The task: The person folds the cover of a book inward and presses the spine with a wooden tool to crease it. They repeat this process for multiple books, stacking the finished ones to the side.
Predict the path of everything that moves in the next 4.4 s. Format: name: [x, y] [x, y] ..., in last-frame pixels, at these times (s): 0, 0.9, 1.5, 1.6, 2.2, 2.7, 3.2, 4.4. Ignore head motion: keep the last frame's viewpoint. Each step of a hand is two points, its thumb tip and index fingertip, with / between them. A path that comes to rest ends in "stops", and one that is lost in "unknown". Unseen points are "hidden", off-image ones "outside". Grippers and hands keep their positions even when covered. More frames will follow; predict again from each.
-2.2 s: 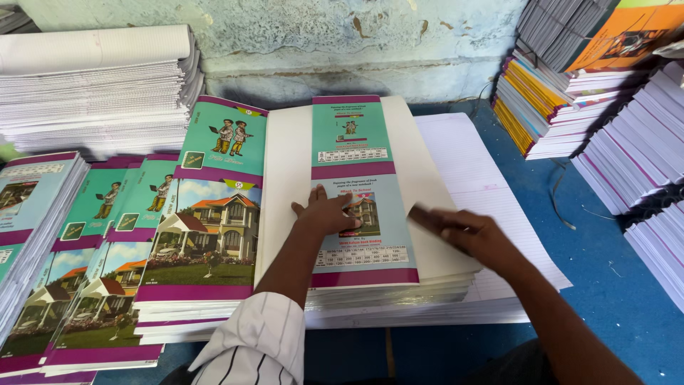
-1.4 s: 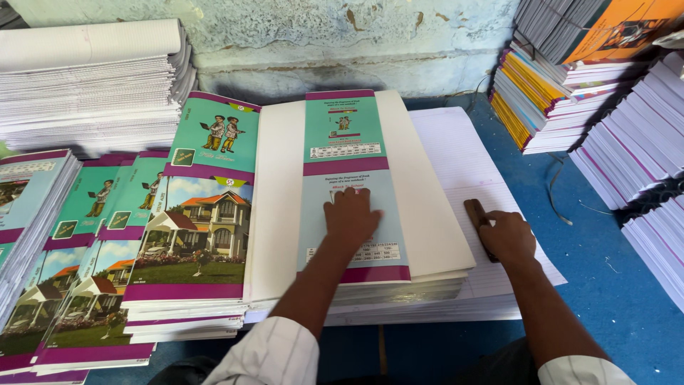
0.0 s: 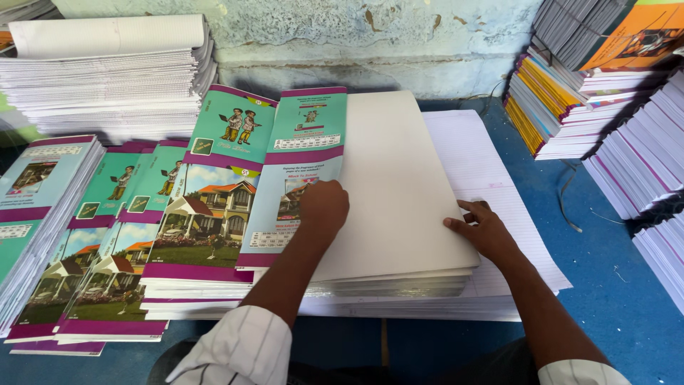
teal and purple book cover with white inside: [299, 171] [242, 161] [224, 174] [224, 175] [217, 172] stops
teal and purple book cover with white inside: [374, 180] [374, 180] [374, 180] [374, 180] [374, 180] [342, 186] [348, 183] [386, 185]
left hand: [338, 196]/[334, 199] [222, 157]/[220, 167] [194, 195]/[175, 179] [197, 197]/[170, 181] [278, 223]/[259, 215] [291, 232]/[265, 216] [287, 225]/[267, 213] [313, 217]/[299, 202]
right hand: [444, 222]/[456, 204] [444, 222]/[456, 205] [446, 221]/[458, 208] [446, 220]/[463, 208] [439, 224]/[466, 208] [441, 223]/[460, 197] [452, 211]/[456, 198] [497, 207]/[496, 188]

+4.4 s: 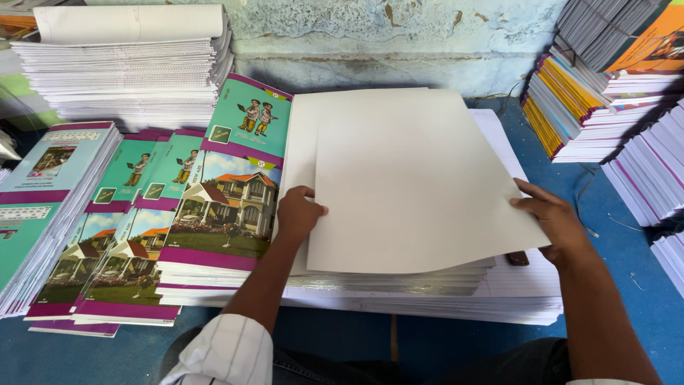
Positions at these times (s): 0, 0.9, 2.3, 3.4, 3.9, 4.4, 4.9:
teal and purple book cover with white inside: [411, 176] [406, 175] [399, 156] [389, 154] [390, 159] stops
left hand: [326, 210]/[312, 195] [349, 208]/[335, 192] [372, 180]/[366, 190] [355, 180]/[354, 188] [358, 194]/[339, 187] [353, 193]/[343, 186] [346, 194]/[342, 190]
right hand: [515, 205]/[514, 186] [480, 202]/[474, 173] [381, 227]/[382, 193] [388, 160]/[403, 135] [388, 167]/[402, 142] [386, 172]/[397, 143] [383, 174]/[396, 145]

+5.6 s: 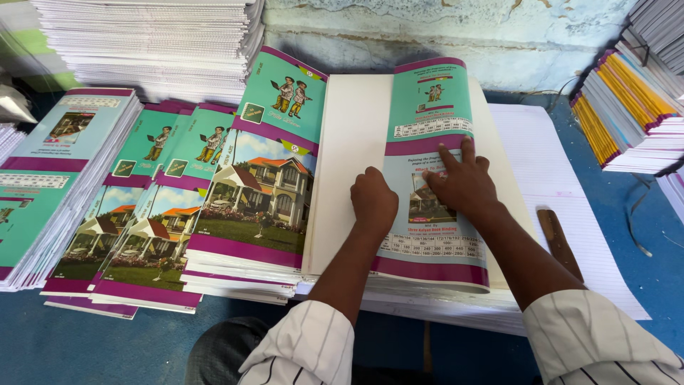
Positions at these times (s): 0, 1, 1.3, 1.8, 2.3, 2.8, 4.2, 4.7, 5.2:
brown wooden creasing tool: [559, 245] [559, 245] [559, 245] [559, 245] [559, 245] hidden [508, 181] [496, 175] [493, 134]
left hand: [384, 192]/[378, 185] [391, 198]/[391, 192] [408, 211]/[400, 188] [411, 213]/[404, 178] [411, 214]/[402, 188] [431, 222]/[403, 188] [431, 221]/[405, 171] [430, 222]/[405, 182] [430, 222]/[404, 179]
right hand: [425, 176]/[442, 146] [425, 179]/[441, 150] [428, 177]/[439, 154] [434, 180]/[459, 148] [431, 180]/[456, 153] [470, 174]/[473, 166] [513, 192]/[495, 168] [490, 192]/[483, 168] [484, 156]/[481, 133]

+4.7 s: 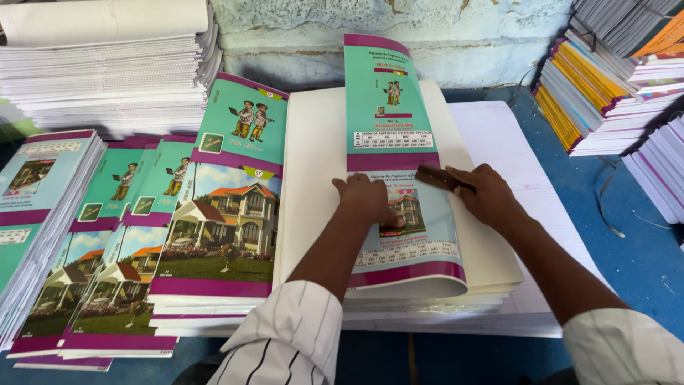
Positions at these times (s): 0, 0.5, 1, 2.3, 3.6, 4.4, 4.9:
brown wooden creasing tool: [449, 181] [442, 146] [435, 120] [424, 93] [439, 167] [443, 176] [447, 208]
left hand: [401, 229]/[374, 191] [401, 229]/[373, 187] [402, 230]/[371, 185] [401, 232]/[369, 184] [398, 225]/[370, 179] [396, 218]/[367, 172] [396, 216]/[366, 172]
right hand: [458, 192]/[448, 168] [448, 156]/[443, 134] [441, 130]/[439, 110] [429, 103]/[428, 86] [447, 176]/[438, 157] [451, 186]/[441, 164] [461, 217]/[442, 196]

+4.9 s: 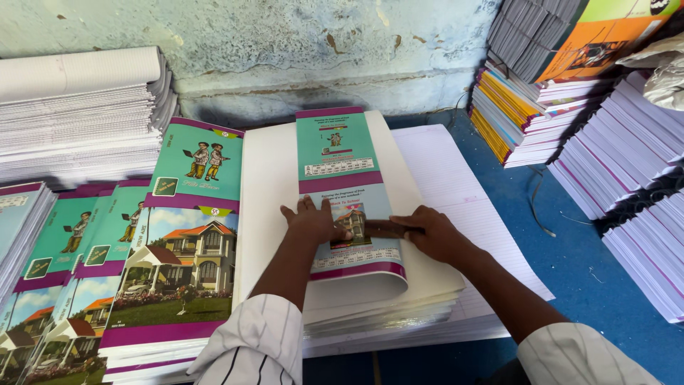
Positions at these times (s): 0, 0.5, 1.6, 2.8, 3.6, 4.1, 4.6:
brown wooden creasing tool: [395, 229] [410, 261] [421, 280] [470, 241] [462, 245] stops
teal and purple book cover with white inside: [343, 188] [342, 188] [342, 189] [337, 195] [329, 199] [304, 199] [272, 174]
left hand: [353, 240]/[324, 199] [351, 238]/[324, 199] [350, 237]/[323, 198] [355, 243]/[347, 219] [380, 242]/[349, 213] [338, 226]/[330, 201] [276, 189]/[269, 184]
right hand: [410, 236]/[392, 218] [422, 263]/[399, 247] [435, 277]/[411, 262] [478, 250]/[480, 233] [428, 237]/[439, 228] stops

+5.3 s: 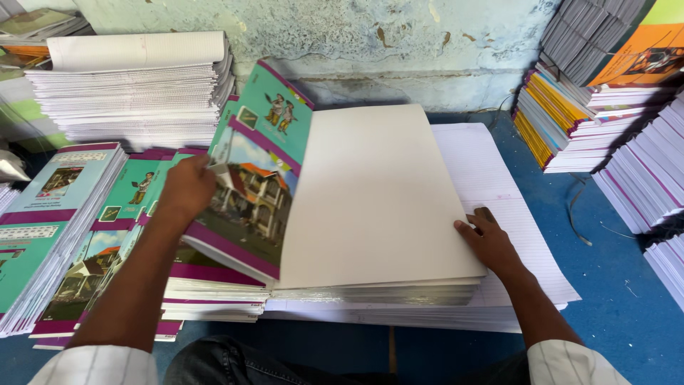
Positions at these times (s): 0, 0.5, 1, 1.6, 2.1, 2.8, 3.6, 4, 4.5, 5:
teal and purple book cover with white inside: [254, 171] [233, 182] stops
teal and purple book cover with white inside: [372, 192] [372, 192] [372, 192] [372, 192] [369, 192] [369, 193] [372, 191] [371, 185] [383, 193] [413, 191]
left hand: [208, 173]/[208, 157] [179, 194]/[177, 180] [220, 216]/[203, 190] [303, 236]/[280, 218] [306, 237]/[284, 217] [307, 237]/[285, 219] [304, 237]/[279, 213] [296, 221]/[283, 227] [306, 224]/[298, 210] [333, 224]/[315, 206]
right hand: [457, 224]/[468, 220] [458, 224]/[469, 219] [455, 226]/[473, 219] [450, 227]/[473, 211] [450, 227]/[474, 210] [450, 227]/[473, 209] [460, 224]/[470, 215] [464, 219]/[465, 219] [476, 224]/[481, 213] [515, 192]/[503, 204]

